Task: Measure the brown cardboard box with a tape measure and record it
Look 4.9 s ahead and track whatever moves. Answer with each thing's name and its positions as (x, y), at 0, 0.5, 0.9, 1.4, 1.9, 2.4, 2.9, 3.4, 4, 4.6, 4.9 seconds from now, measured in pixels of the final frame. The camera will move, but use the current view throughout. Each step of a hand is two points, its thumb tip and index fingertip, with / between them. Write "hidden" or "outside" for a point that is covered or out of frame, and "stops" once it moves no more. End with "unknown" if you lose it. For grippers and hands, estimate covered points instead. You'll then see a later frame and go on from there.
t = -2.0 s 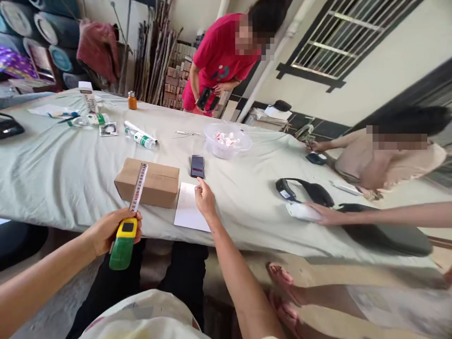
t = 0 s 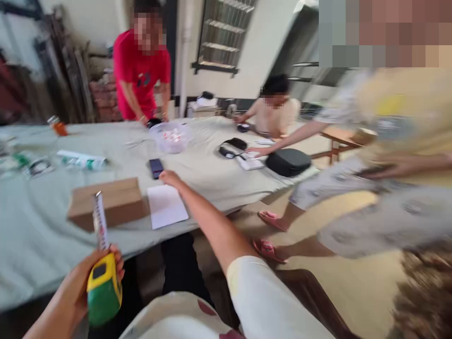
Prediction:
yellow and green tape measure: (104, 287) (115, 256) (115, 238) (113, 229) (115, 227) (118, 230) (124, 235) (125, 234) (130, 260) (121, 264) (103, 269)
left hand: (116, 255)/(113, 251) (115, 230)/(117, 232) (120, 214)/(121, 216) (123, 208)/(124, 212) (125, 209)/(126, 210) (124, 209)/(128, 211) (126, 215)/(129, 217) (126, 214)/(127, 214) (128, 229)/(131, 231) (124, 226)/(123, 235) (115, 232)/(116, 240)

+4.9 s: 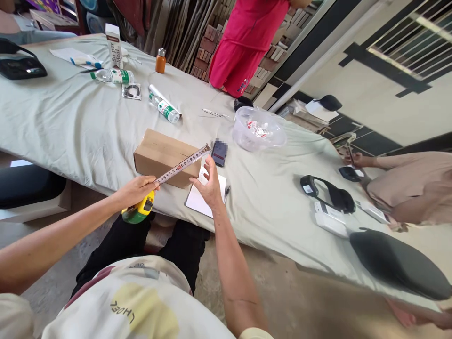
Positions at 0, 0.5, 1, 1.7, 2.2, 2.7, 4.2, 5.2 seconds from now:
yellow and green tape measure: (138, 208) (113, 193) (110, 189) (110, 181) (114, 178) (120, 171) (112, 169) (121, 161)
left hand: (162, 186)/(158, 192) (138, 184)/(136, 187) (135, 179)/(130, 176) (138, 175)/(138, 154) (141, 172)/(140, 149) (146, 165)/(137, 156) (131, 161)/(137, 151) (134, 148)/(135, 148)
right hand: (192, 178)/(206, 156) (207, 176)/(209, 165) (199, 175)/(203, 162) (193, 174)/(196, 162) (192, 174)/(196, 162) (192, 175)/(196, 162) (182, 178)/(196, 162) (183, 175)/(195, 159)

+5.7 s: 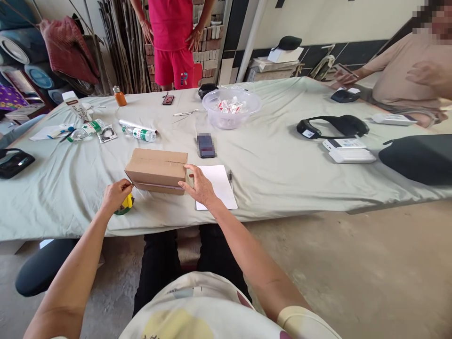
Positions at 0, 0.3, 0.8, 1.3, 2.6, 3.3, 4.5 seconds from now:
yellow and green tape measure: (125, 203) (126, 227) (137, 273) (138, 273) (156, 227) (159, 231) (156, 250)
left hand: (132, 187)/(132, 189) (141, 208)/(139, 214) (151, 246)/(147, 256) (148, 243)/(146, 251) (167, 198)/(166, 196) (168, 204)/(168, 194) (158, 216)/(156, 199)
right hand: (180, 183)/(184, 167) (180, 178)/(184, 164) (180, 164)/(183, 155) (179, 159)/(182, 160) (180, 180)/(189, 164) (180, 180)/(189, 166) (233, 184)/(227, 180)

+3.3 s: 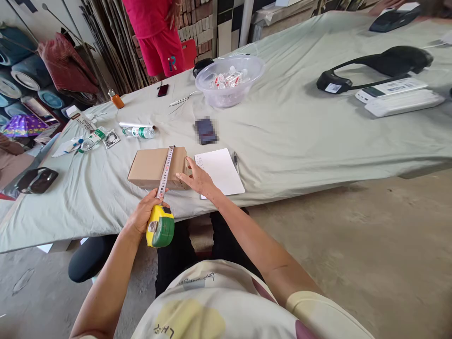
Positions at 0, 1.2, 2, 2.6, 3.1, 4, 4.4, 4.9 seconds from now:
yellow and green tape measure: (160, 226) (161, 243) (182, 210) (171, 215) stops
black pen: (236, 162) (236, 162) (247, 175) (238, 176) (218, 175) stops
left hand: (164, 199)/(167, 189) (158, 212)/(157, 195) (181, 187)/(187, 180) (172, 192)/(180, 186) (169, 192)/(177, 185) (174, 192)/(181, 187) stops
right hand: (176, 174)/(186, 158) (235, 168)/(229, 165) (250, 170)/(246, 170) (221, 174)/(225, 172) (204, 174)/(205, 178) stops

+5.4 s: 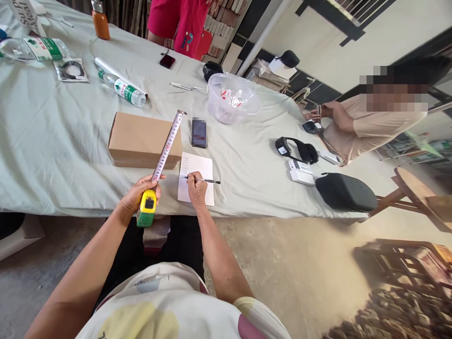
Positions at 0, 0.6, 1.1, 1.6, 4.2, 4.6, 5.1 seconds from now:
black pen: (203, 180) (205, 180) (208, 181) (206, 179) (368, 225) (228, 189) (220, 189)
right hand: (192, 175)/(189, 179) (194, 175)/(191, 180) (196, 176)/(193, 180) (195, 175)/(192, 181) (354, 309)/(286, 248) (224, 179)/(218, 176) (206, 160)/(205, 154)

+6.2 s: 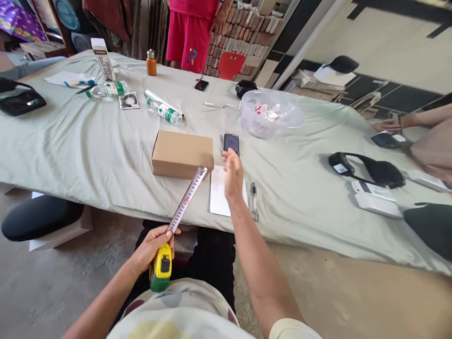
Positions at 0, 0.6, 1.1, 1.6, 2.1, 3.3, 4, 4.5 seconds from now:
yellow and green tape measure: (161, 266) (156, 270) (122, 193) (124, 183) (120, 185) (154, 238) (162, 240) (159, 245)
brown cardboard box: (183, 155) (183, 155) (183, 155) (183, 155) (183, 155) (179, 146) (177, 151) (175, 154)
left hand: (173, 232)/(178, 234) (167, 238)/(169, 246) (140, 182)/(143, 178) (141, 174)/(150, 165) (139, 172)/(148, 163) (167, 208)/(165, 208) (178, 206)/(175, 206) (175, 212)/(174, 210)
right hand: (225, 159)/(221, 153) (209, 197)/(204, 198) (226, 165)/(224, 156) (211, 162)/(208, 156) (207, 168)/(208, 156) (206, 147)/(210, 143) (208, 144)/(210, 145) (210, 144)/(208, 146)

